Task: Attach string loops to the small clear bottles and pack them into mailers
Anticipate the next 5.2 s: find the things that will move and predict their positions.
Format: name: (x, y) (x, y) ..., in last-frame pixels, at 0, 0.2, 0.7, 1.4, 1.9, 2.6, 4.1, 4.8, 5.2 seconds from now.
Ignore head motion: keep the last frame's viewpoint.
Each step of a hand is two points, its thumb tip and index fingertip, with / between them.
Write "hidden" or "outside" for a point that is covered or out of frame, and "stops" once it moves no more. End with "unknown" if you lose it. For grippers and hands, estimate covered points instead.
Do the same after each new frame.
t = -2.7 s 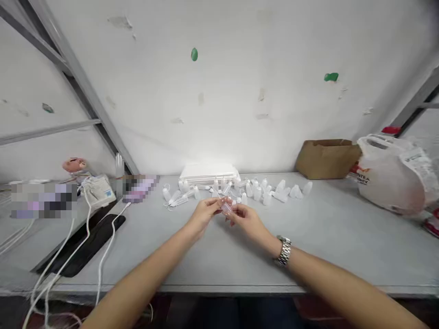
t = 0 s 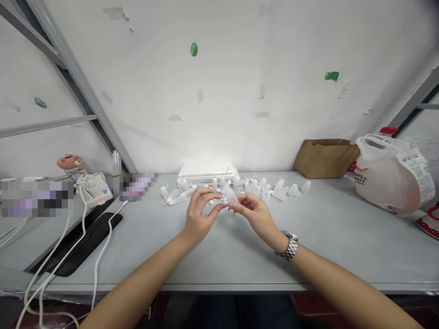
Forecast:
small clear plastic bottle: (231, 196) (231, 196) (230, 199) (229, 201) (229, 204) (229, 204) (230, 203) (227, 207) (227, 205)
left hand: (224, 203)/(222, 198) (222, 202)/(222, 193) (223, 201)/(221, 194) (223, 201)/(220, 195) (226, 201)/(222, 197) (228, 202)/(224, 198) (223, 197)/(223, 197) (225, 197)/(232, 201) (210, 184)/(227, 194)
right hand: (233, 204)/(233, 203) (232, 205)/(233, 204) (230, 207)/(232, 207) (229, 207)/(229, 209) (227, 209)/(229, 213) (227, 210)/(227, 222) (230, 208)/(234, 208) (230, 210)/(233, 219) (234, 206)/(227, 218)

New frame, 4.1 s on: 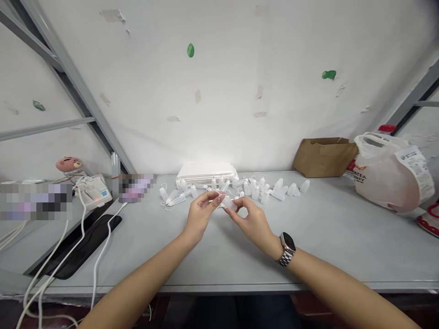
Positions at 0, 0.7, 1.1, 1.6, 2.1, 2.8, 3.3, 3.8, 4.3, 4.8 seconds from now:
left hand: (222, 197)/(221, 197) (223, 197)/(231, 202) (208, 185)/(225, 194) (223, 198)/(227, 202) (226, 203)/(230, 199) (223, 198)/(233, 200) (221, 195)/(223, 187) (222, 198)/(227, 198) (226, 203)/(228, 197) (226, 201)/(231, 201)
right hand: (229, 208)/(232, 208) (228, 211)/(231, 219) (231, 206)/(225, 218) (230, 209)/(227, 222) (226, 208)/(227, 215) (224, 213)/(227, 216) (227, 208)/(230, 210) (226, 214)/(230, 214) (229, 207)/(226, 209) (230, 206)/(222, 217)

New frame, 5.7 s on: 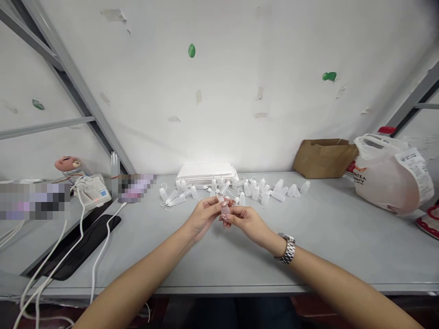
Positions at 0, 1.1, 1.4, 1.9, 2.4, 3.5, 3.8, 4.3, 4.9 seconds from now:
left hand: (227, 202)/(232, 205) (226, 204)/(228, 196) (226, 204)/(229, 197) (227, 206)/(230, 201) stops
right hand: (222, 215)/(224, 224) (227, 216)/(227, 198) (227, 216)/(225, 197) (227, 217)/(226, 199) (227, 216)/(226, 199) (226, 216)/(225, 202) stops

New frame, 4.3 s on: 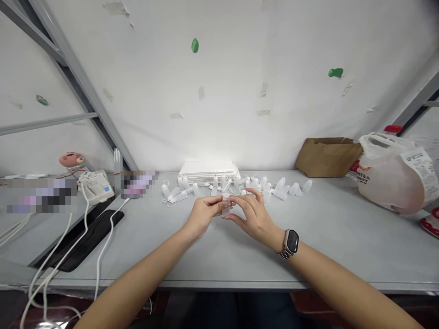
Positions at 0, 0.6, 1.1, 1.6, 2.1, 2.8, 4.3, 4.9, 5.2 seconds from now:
white string loop: hidden hidden (217, 188) (219, 193) (213, 193) (216, 192) (210, 199) (215, 197) (217, 196)
left hand: (229, 202)/(233, 199) (230, 203)/(233, 199) (222, 192)/(226, 187) (223, 193)/(229, 196) (229, 203)/(230, 197) (220, 191)/(225, 193) (227, 204)/(227, 201) (229, 202)/(230, 195) (228, 200)/(227, 192)
right hand: (229, 215)/(229, 199) (229, 216)/(231, 199) (230, 208)/(235, 199) (229, 205)/(228, 211) (231, 206)/(230, 216) (229, 205)/(223, 204) (228, 211)/(228, 222) (234, 207)/(227, 220) (231, 207)/(226, 213)

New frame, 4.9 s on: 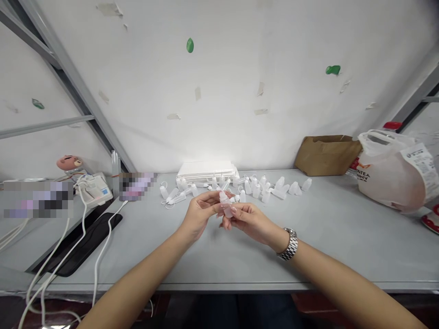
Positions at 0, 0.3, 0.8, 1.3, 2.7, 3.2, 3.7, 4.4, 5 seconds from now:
small clear plastic bottle: (226, 206) (224, 202) (224, 205) (227, 205) (232, 193) (228, 194) (227, 198) (228, 203) (228, 202)
white string loop: (212, 198) (214, 197) (218, 195) (216, 198) (223, 195) (215, 187) (211, 191) (211, 198) (213, 201)
left hand: (227, 203)/(227, 196) (225, 201)/(224, 193) (226, 207)/(228, 205) (229, 206)/(231, 199) (222, 205)/(225, 203) (216, 191)/(217, 189) (220, 198)/(220, 195) (212, 200)/(222, 201) (221, 202)/(224, 202)
right hand: (232, 208)/(225, 221) (229, 208)/(224, 215) (225, 216)/(225, 225) (228, 212)/(233, 212) (233, 197)/(228, 200) (232, 199)/(227, 203) (229, 203)/(226, 205) (232, 207)/(227, 201) (234, 194)/(236, 209)

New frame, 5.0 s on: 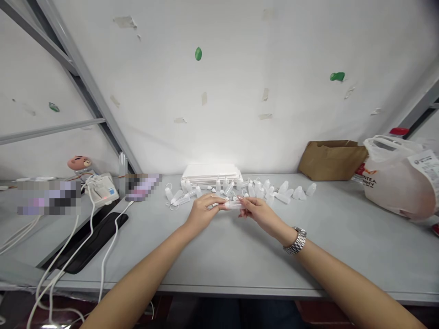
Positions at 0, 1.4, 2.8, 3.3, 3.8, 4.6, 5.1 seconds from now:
small clear plastic bottle: (233, 205) (233, 203) (232, 201) (236, 196) (240, 196) (237, 199) (235, 202)
white string loop: (217, 204) (221, 203) (219, 199) (223, 197) (224, 189) (220, 197) (219, 196)
left hand: (225, 205)/(228, 205) (226, 202)/(227, 211) (224, 201)/(226, 196) (226, 199)/(229, 197) (215, 189)/(215, 179) (217, 191)/(221, 184) (219, 193)/(222, 188)
right hand: (238, 197)/(240, 212) (238, 203)/(237, 206) (238, 200)/(241, 210) (243, 194)/(242, 194) (245, 199)/(243, 193) (241, 205)/(241, 199) (240, 209)/(238, 201)

